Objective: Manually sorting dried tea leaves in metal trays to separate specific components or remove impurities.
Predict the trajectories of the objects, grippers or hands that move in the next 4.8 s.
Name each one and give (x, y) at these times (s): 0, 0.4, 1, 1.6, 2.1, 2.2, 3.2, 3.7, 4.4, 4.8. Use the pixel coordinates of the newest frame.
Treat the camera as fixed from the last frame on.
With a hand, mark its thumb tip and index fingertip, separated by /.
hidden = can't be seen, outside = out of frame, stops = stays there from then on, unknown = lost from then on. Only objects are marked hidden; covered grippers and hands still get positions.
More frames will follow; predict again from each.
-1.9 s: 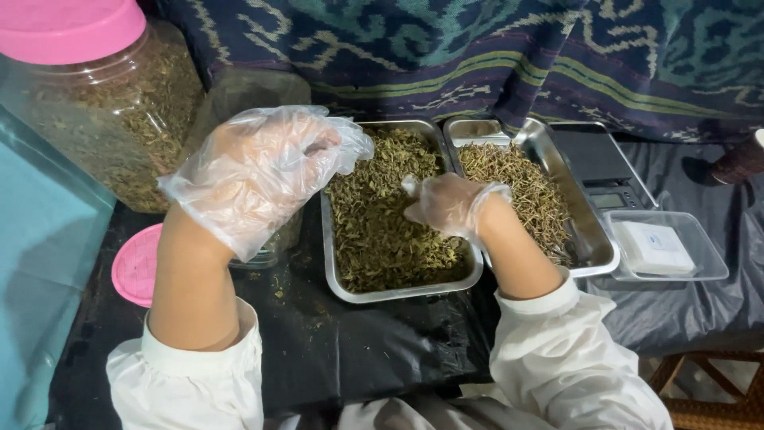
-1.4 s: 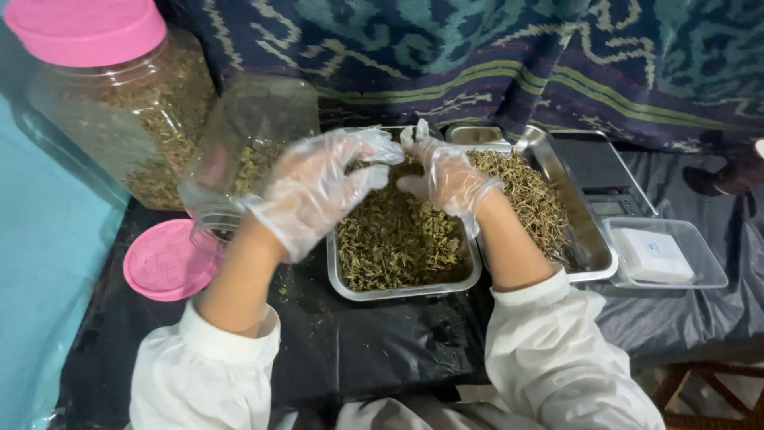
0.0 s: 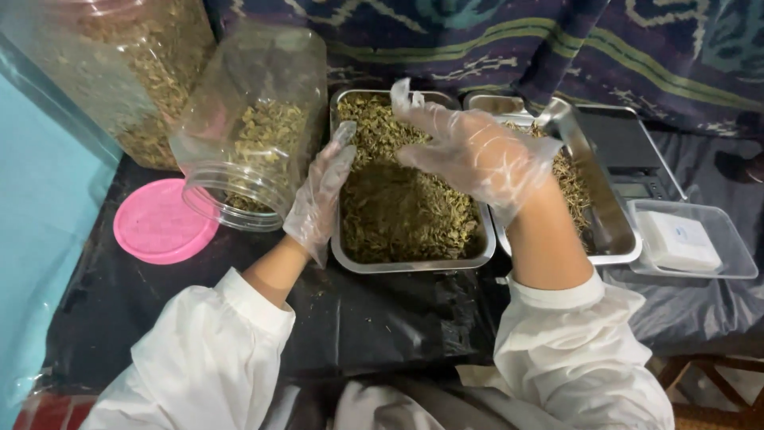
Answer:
pinch of dried tea stems: hidden hidden hidden hidden (441, 150) (444, 148) (442, 115) (441, 128) (440, 147) (452, 151)
right hand: (434, 153)/(405, 113) (401, 189)/(418, 211) (495, 177)/(394, 154) (374, 168)/(381, 179) (438, 155)/(429, 148) (443, 152)/(435, 148) (456, 126)/(449, 118) (419, 137)/(436, 118) (439, 152)/(429, 145) (447, 148)/(438, 148)

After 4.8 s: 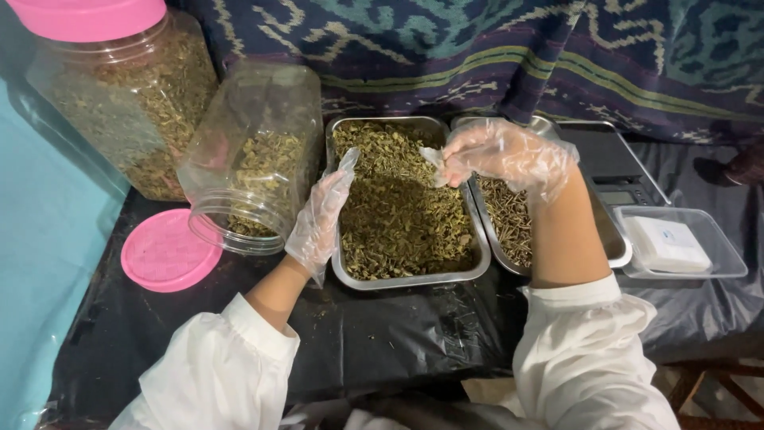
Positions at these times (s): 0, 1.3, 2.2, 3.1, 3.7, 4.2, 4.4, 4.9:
pinch of dried tea stems: (446, 165) (445, 182) (442, 171) (455, 159) (452, 169) (449, 177) (451, 170) (444, 174)
left hand: (342, 200)/(349, 178) (343, 204)/(354, 177) (345, 201)/(353, 178) (352, 190)/(359, 166) (349, 197)/(357, 174) (348, 196)/(355, 174) (345, 194)/(357, 172) (355, 196)/(364, 175)
right hand: (441, 162)/(434, 162) (450, 195)/(445, 195) (438, 175)/(437, 170) (451, 156)/(454, 156) (450, 194)/(444, 179) (449, 174)/(455, 179) (459, 167)/(460, 174) (477, 170)/(475, 166)

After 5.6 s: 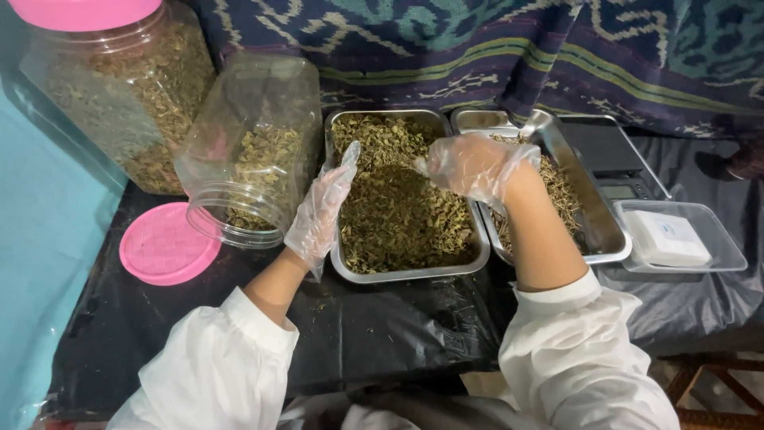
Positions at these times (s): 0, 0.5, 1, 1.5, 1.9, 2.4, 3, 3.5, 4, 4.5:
pinch of dried tea stems: (431, 173) hidden hidden hidden hidden hidden (406, 224) (418, 194) (444, 177) (516, 173)
right hand: (436, 175)/(434, 169) (410, 238)/(404, 236) (396, 174)/(378, 151) (396, 212)/(387, 180) (385, 190)/(386, 192) (400, 183)/(406, 206) (398, 227)/(401, 227) (414, 206)/(403, 203) (434, 196)/(425, 189) (486, 181)/(477, 179)

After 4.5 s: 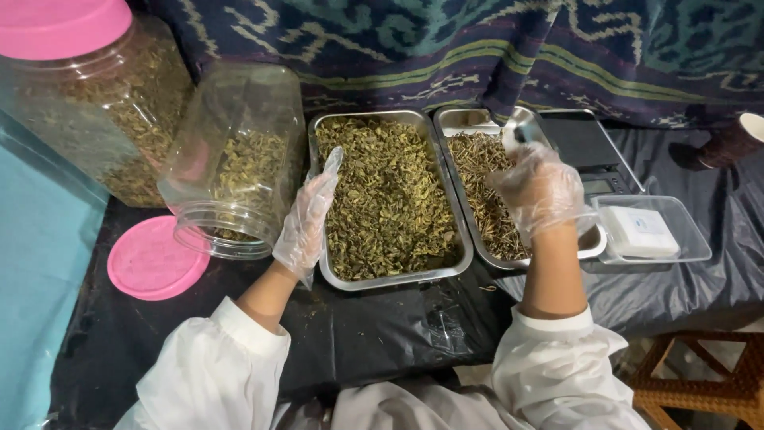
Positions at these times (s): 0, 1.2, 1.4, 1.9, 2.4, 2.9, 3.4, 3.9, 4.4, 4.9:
pinch of dried tea stems: hidden (399, 205) (400, 204) (398, 204) (396, 203) (395, 202) (398, 202) (403, 190) (438, 181) (443, 182)
right hand: (471, 189)/(462, 187) (407, 205)/(396, 192) (412, 201)/(402, 195) (402, 193)/(400, 188) (375, 227)/(369, 219) (398, 208)/(390, 189) (401, 208)/(398, 194) (399, 200)/(395, 187) (436, 177)/(431, 161) (442, 180)/(447, 154)

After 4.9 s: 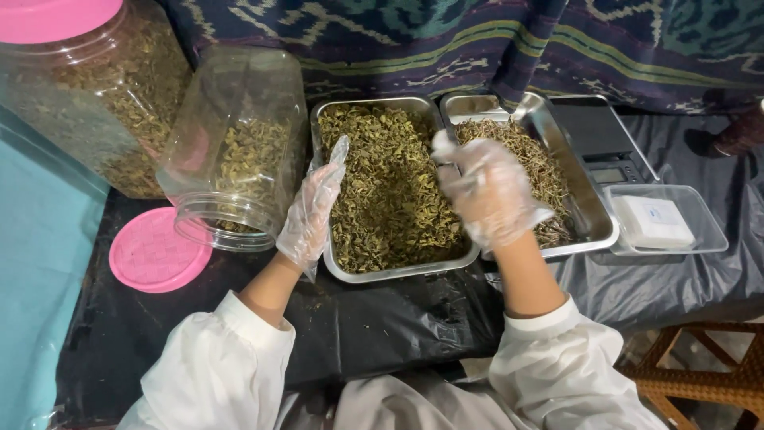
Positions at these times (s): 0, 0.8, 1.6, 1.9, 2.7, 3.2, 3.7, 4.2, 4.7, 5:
pinch of dried tea stems: hidden hidden hidden (400, 178) (402, 182) (404, 178) (406, 175) (398, 186) (391, 196) (386, 202)
right hand: (448, 169)/(452, 142) (416, 192)/(432, 169) (379, 195)/(386, 158) (409, 194)/(398, 171) (396, 185)/(395, 166) (372, 233)/(366, 218) (422, 183)/(407, 169) (397, 222)/(376, 210) (384, 227)/(382, 221) (393, 214)/(392, 199)

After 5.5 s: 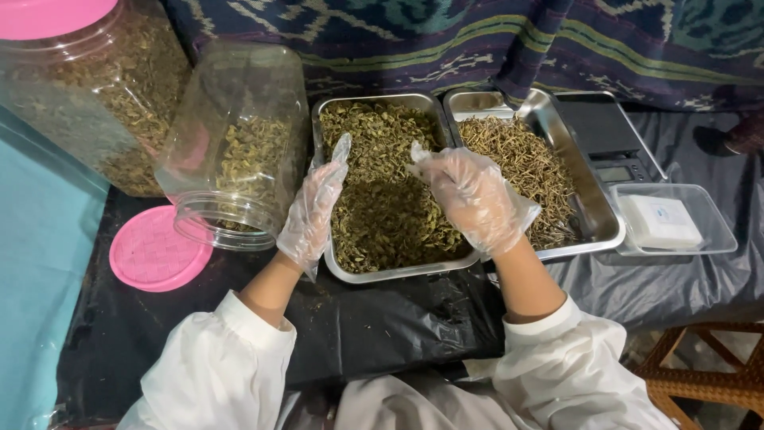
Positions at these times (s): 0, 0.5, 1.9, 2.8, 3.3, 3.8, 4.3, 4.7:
right hand: (442, 172)/(418, 161) (416, 182)/(405, 172) (496, 144)/(495, 135) (409, 204)/(415, 173) (401, 211)/(401, 181) (393, 239)/(375, 220) (420, 201)/(406, 198) (384, 240)/(380, 231)

